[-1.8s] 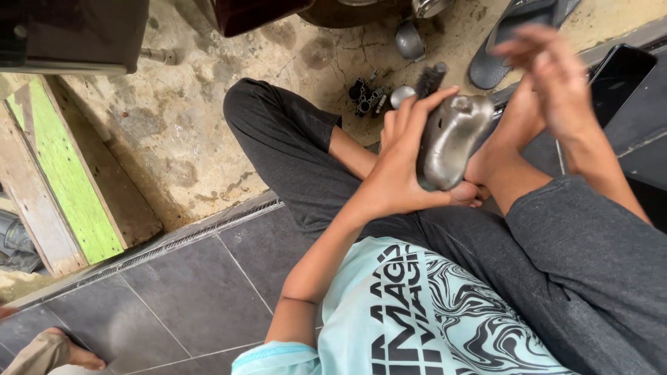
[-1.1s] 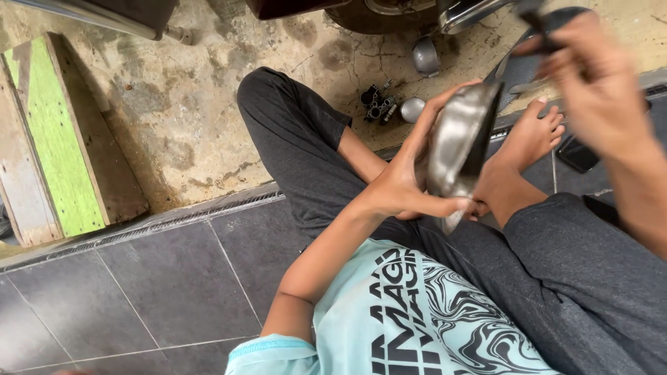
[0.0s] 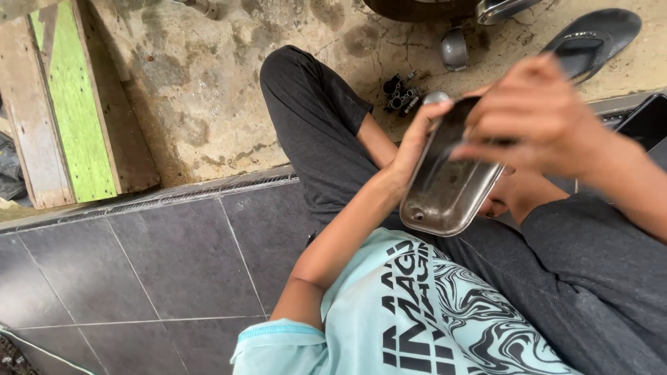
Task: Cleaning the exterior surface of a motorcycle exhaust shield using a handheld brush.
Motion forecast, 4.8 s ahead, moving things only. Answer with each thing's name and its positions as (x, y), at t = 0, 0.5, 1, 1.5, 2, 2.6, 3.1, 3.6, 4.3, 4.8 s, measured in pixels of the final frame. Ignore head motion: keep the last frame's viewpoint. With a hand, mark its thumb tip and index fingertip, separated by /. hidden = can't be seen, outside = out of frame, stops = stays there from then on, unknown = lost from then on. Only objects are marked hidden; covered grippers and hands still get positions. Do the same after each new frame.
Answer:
metal exhaust shield: (452, 172) (451, 156) (447, 148) (455, 147) (454, 141) (464, 150) (464, 154) (452, 145) (457, 158) (461, 159)
black handheld brush: (505, 125) (470, 132) (473, 131) (511, 98) (523, 82) (538, 95) (529, 74) (500, 123) (505, 82) (513, 110)
left hand: (445, 105)/(474, 102) (439, 96)/(482, 96) (450, 95)/(501, 57) (445, 96)/(500, 54) (428, 98)/(479, 43) (457, 101)/(516, 52) (451, 105)/(500, 52) (438, 107)/(483, 54) (448, 96)/(499, 59) (457, 100)/(508, 64)
right hand: (457, 142)/(477, 134) (450, 156)/(462, 146) (456, 148)/(459, 147) (467, 136)/(472, 140) (464, 108)/(479, 112) (488, 137)/(493, 143) (505, 104)/(507, 110) (478, 128)/(480, 144) (498, 101)/(496, 107) (491, 152)/(490, 129)

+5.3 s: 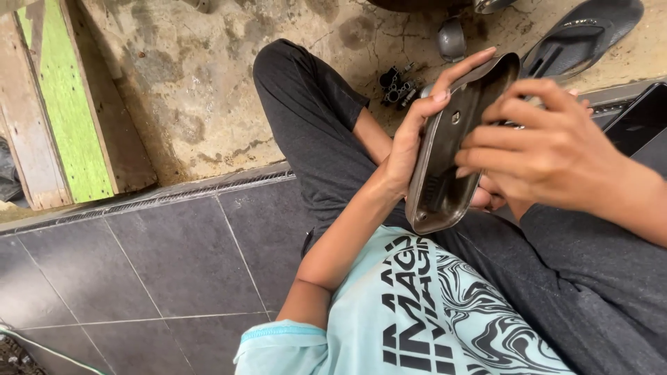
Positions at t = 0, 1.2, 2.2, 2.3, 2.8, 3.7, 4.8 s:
metal exhaust shield: (455, 144) (448, 155) (418, 146) (417, 152) (424, 145) (434, 146) (425, 137)
black handheld brush: (490, 130) (514, 101) (475, 101) (450, 119) (492, 84) (497, 87) (470, 81)
left hand: (443, 101)/(489, 53) (437, 103)/(481, 62) (403, 90)/(442, 48) (413, 103)/(447, 57) (411, 96)/(446, 46) (418, 101)/(463, 51) (406, 92)/(443, 44)
right hand: (485, 147)/(475, 145) (487, 118)/(478, 122) (443, 128)/(456, 129) (439, 133)/(449, 138) (469, 89)/(476, 93) (476, 114)/(459, 121) (470, 99)/(459, 108)

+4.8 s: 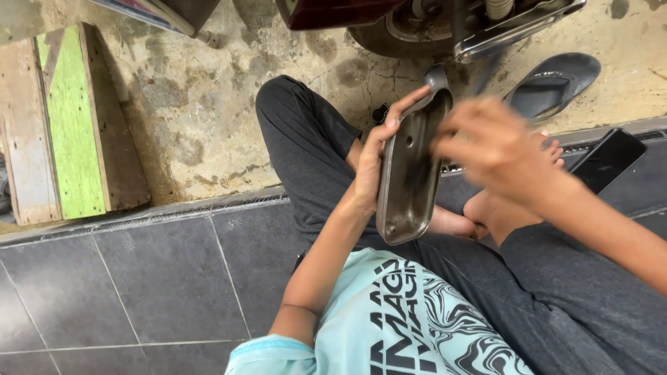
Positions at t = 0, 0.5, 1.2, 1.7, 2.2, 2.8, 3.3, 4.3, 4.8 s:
metal exhaust shield: (413, 167) (413, 163) (410, 165) (417, 169) (425, 148) (432, 147) (411, 149) (393, 153) (392, 150)
black handheld brush: (453, 120) (425, 156) (473, 103) (474, 99) (468, 116) (456, 126) (434, 172) (426, 186) (454, 173)
left hand: (397, 126)/(430, 86) (400, 126)/(432, 87) (394, 120)/(428, 83) (403, 121)/(442, 86) (399, 124)/(409, 73) (394, 130)/(395, 78) (377, 140)/(380, 84) (351, 124)/(366, 81) (401, 129)/(387, 83)
right hand: (453, 135)/(443, 142) (440, 162)/(427, 168) (444, 119)/(438, 128) (457, 107)/(447, 121) (457, 115)/(468, 97) (446, 136)/(429, 118) (434, 168)/(412, 152) (426, 179)/(409, 175) (443, 170)/(422, 155)

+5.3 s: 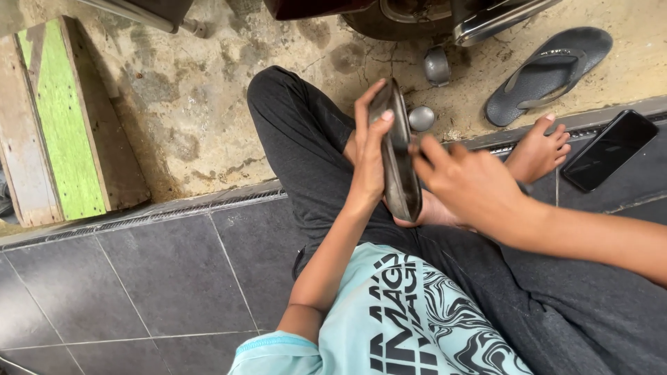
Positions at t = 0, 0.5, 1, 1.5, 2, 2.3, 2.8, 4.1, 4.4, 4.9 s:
metal exhaust shield: (396, 151) (397, 152) (411, 132) (416, 128) (414, 129) (413, 127) (407, 131) (426, 166) (413, 158) (421, 157)
black handheld brush: (453, 167) (439, 124) (455, 103) (448, 118) (463, 109) (458, 112) (471, 114) (517, 97) (507, 108) (524, 77)
left hand: (388, 116)/(381, 79) (380, 118)/(375, 81) (406, 113)/(392, 54) (423, 117)/(402, 50) (399, 110)/(388, 54) (399, 110)/(383, 55) (383, 115)/(378, 55) (423, 133)/(429, 87) (397, 123)/(407, 88) (404, 121)/(417, 87)
right hand: (442, 164)/(428, 147) (435, 124)/(424, 105) (423, 154)/(450, 104) (430, 138)/(448, 120) (428, 143)/(454, 111) (429, 144)/(456, 115) (445, 132)/(450, 105) (469, 89)/(476, 90) (465, 98)/(477, 103) (471, 73)/(485, 84)

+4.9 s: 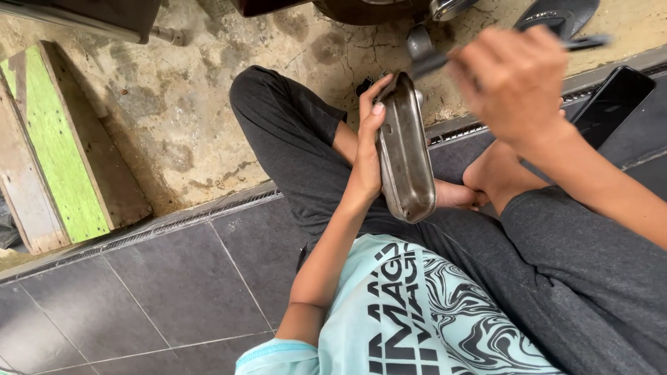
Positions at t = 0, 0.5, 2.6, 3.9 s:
metal exhaust shield: (404, 148) (403, 151) (406, 138) (432, 153)
black handheld brush: (500, 54) (467, 84) hidden (479, 65)
left hand: (381, 114)/(393, 78) (381, 113)/(392, 78) (373, 98)/(418, 95) (389, 109)/(437, 105)
right hand: (446, 56)/(462, 66) (429, 81)/(448, 82) unknown

